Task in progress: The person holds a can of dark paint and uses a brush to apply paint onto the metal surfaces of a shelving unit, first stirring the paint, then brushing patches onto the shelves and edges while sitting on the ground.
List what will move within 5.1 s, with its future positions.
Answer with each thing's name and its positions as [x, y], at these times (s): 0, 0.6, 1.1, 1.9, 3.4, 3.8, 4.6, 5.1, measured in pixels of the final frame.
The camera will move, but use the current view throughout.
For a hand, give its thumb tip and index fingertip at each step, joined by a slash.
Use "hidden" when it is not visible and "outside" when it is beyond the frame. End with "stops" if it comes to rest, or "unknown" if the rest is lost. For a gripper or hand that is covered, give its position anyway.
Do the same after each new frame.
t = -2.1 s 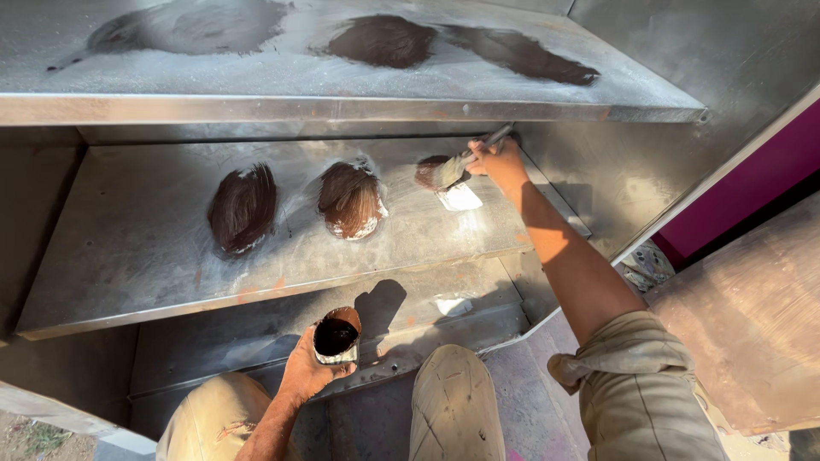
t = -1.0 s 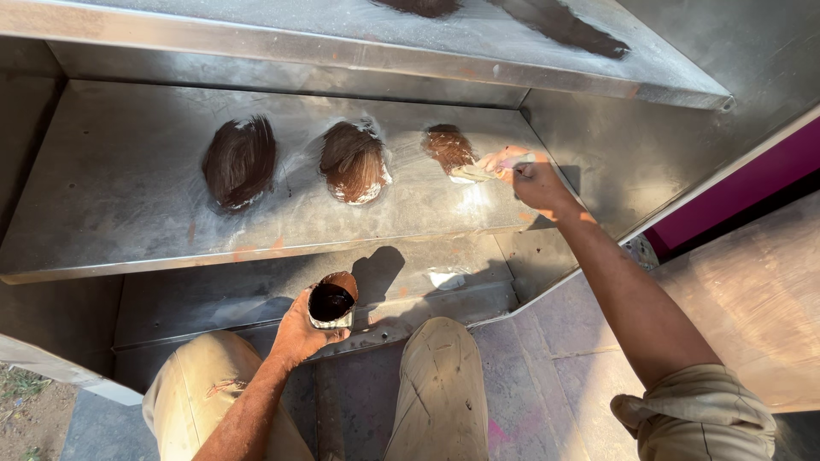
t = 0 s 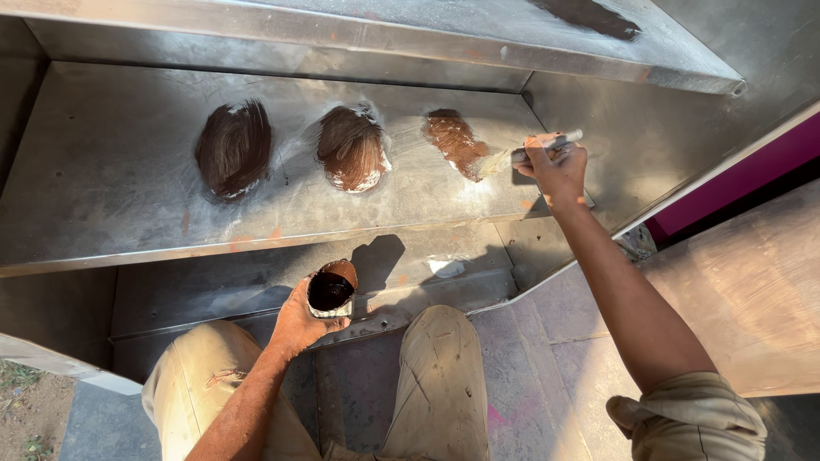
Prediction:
open can of dark paint: [332, 291] [333, 291] [332, 295] [330, 290] [319, 293] [319, 294] [314, 299] [311, 297]
flat paintbrush: [523, 154] [512, 149] [511, 129] [501, 130] [423, 142] [403, 161] [374, 153] [419, 144]
left hand: [356, 275]/[341, 252] [377, 313]/[344, 254] [360, 280]/[343, 257] [374, 313]/[343, 254] [359, 316]/[321, 256] [356, 320]/[318, 259] stops
right hand: [531, 134]/[531, 138] [520, 126]/[520, 130] [510, 101]/[508, 115] [505, 102]/[503, 100] [429, 125]/[427, 123] [416, 141]/[415, 142] [380, 125]/[376, 124] [418, 131]/[415, 132]

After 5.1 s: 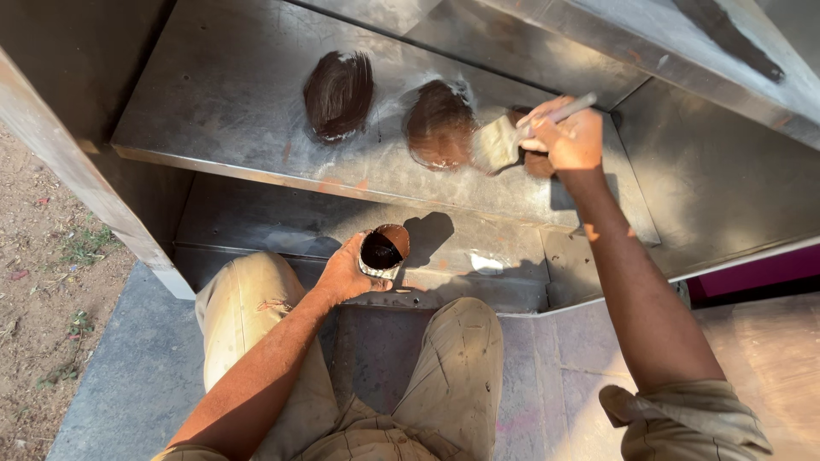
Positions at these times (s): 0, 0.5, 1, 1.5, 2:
open can of dark paint: [383, 252] [381, 246] [370, 240] [370, 226] [365, 229]
flat paintbrush: [525, 133] [490, 123] [413, 70] [397, 53] [395, 90]
left hand: [416, 286]/[393, 218] [410, 278]/[382, 219] [395, 274]/[355, 212] [387, 256]/[343, 184] [369, 264]/[313, 196]
right hand: [528, 121]/[525, 121] [505, 106]/[504, 106] [408, 56]/[405, 54] [391, 18]/[395, 12] [392, 62]/[390, 68]

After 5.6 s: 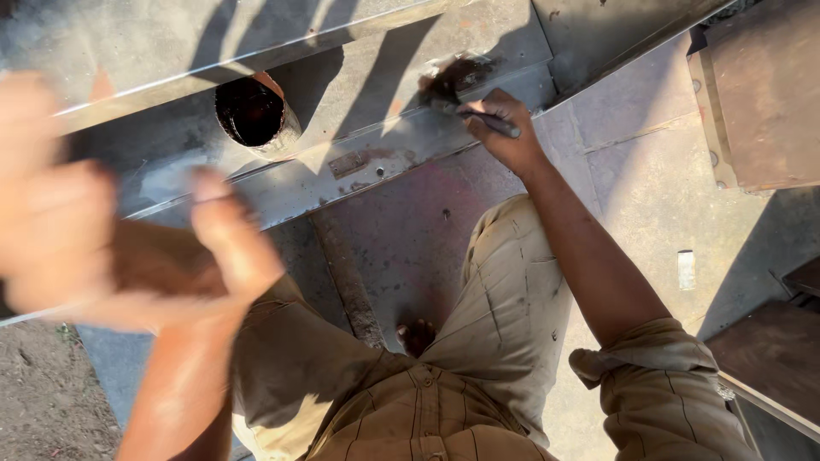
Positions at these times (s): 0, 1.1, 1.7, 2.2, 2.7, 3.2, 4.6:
open can of dark paint: [258, 115] [258, 115] [258, 115] [258, 116] [324, 129] [383, 144] [375, 134]
flat paintbrush: [471, 108] [473, 89] [512, 79] [484, 111] [496, 121] [472, 133] [458, 125]
right hand: [477, 113]/[473, 99] [473, 106]/[464, 96] [491, 88]/[493, 78] [482, 99]/[475, 97] [572, 86]/[516, 107] [552, 99]/[488, 127] [522, 96]/[464, 117]

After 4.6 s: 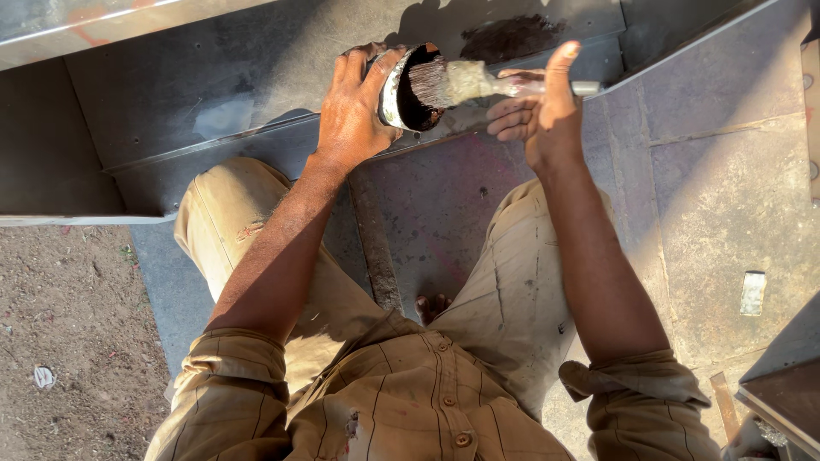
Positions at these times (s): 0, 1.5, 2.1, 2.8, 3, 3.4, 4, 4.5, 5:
open can of dark paint: [411, 90] [405, 107] [425, 157] [424, 156] [425, 158] [422, 161] [426, 168] stops
flat paintbrush: [497, 86] [632, 161] [667, 151] [780, 107] outside [789, 97] outside outside [778, 101]
left hand: [398, 131]/[402, 46] [425, 147]/[411, 79] [447, 193]/[422, 129] [447, 194]/[424, 128] [448, 196]/[426, 130] [445, 198]/[423, 136] [447, 205]/[428, 140] [451, 212]/[435, 153] [452, 208]/[431, 143]
right hand: [570, 55]/[507, 79] [643, 182]/[643, 169] [685, 161]/[680, 151] [805, 120]/[798, 107] outside outside/[815, 99] outside outside [798, 119]/[792, 113]

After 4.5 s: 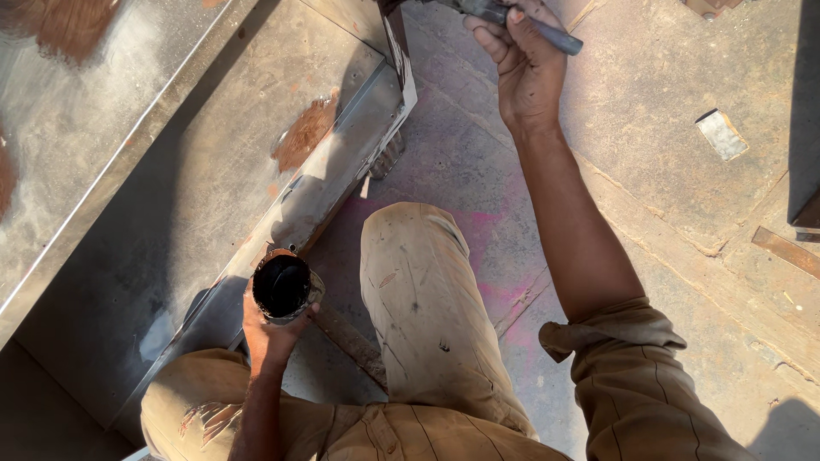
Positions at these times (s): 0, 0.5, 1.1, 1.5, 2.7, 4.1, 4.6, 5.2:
open can of dark paint: [286, 287] [280, 286] [273, 287] [275, 288] [274, 291] [341, 162] [350, 159] [354, 157]
flat paintbrush: [493, 13] [468, 48] [467, 122] [457, 97] [401, 197] [456, 135] [443, 143] [446, 139]
left hand: [317, 305]/[274, 271] [313, 302]/[262, 269] [307, 305]/[260, 275] [308, 304]/[259, 274] [306, 307]/[257, 278] [385, 178]/[350, 164] [390, 178]/[354, 162] [394, 176]/[354, 160]
right hand: [514, 29]/[501, 21] [495, 46]/[486, 46] [479, 115]/[473, 112] [482, 106]/[475, 98] [414, 177]/[404, 180] [477, 129]/[469, 122] [465, 132]/[456, 127] [465, 128]/[456, 124]

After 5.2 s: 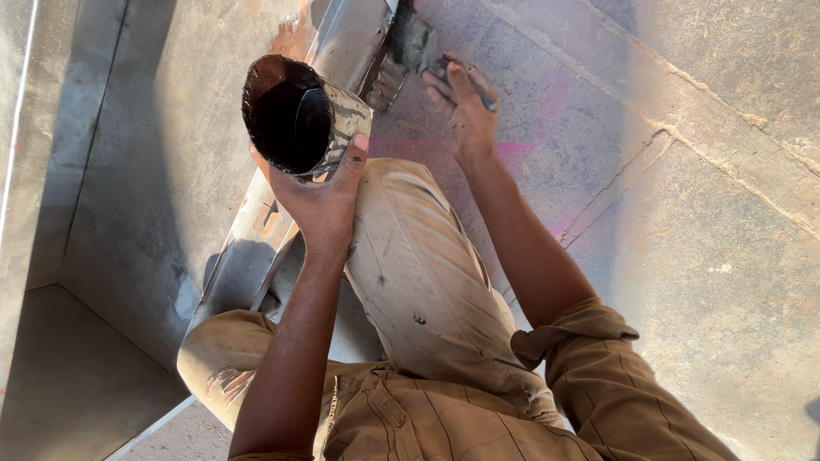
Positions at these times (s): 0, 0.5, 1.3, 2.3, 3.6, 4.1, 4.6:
open can of dark paint: [305, 119] [307, 118] [309, 115] [312, 115] [309, 111] [301, 116] [217, 158]
flat paintbrush: [437, 65] [461, 36] [459, 3] [464, 16] hidden outside outside
left hand: [360, 139]/[309, 120] [368, 137]/[310, 116] [368, 139]/[309, 119] [376, 142]/[312, 122] [369, 135]/[271, 109] [355, 139]/[264, 118] [284, 176]/[172, 145]
right hand: [460, 47]/[452, 40] [467, 27]/outside outside outside unknown

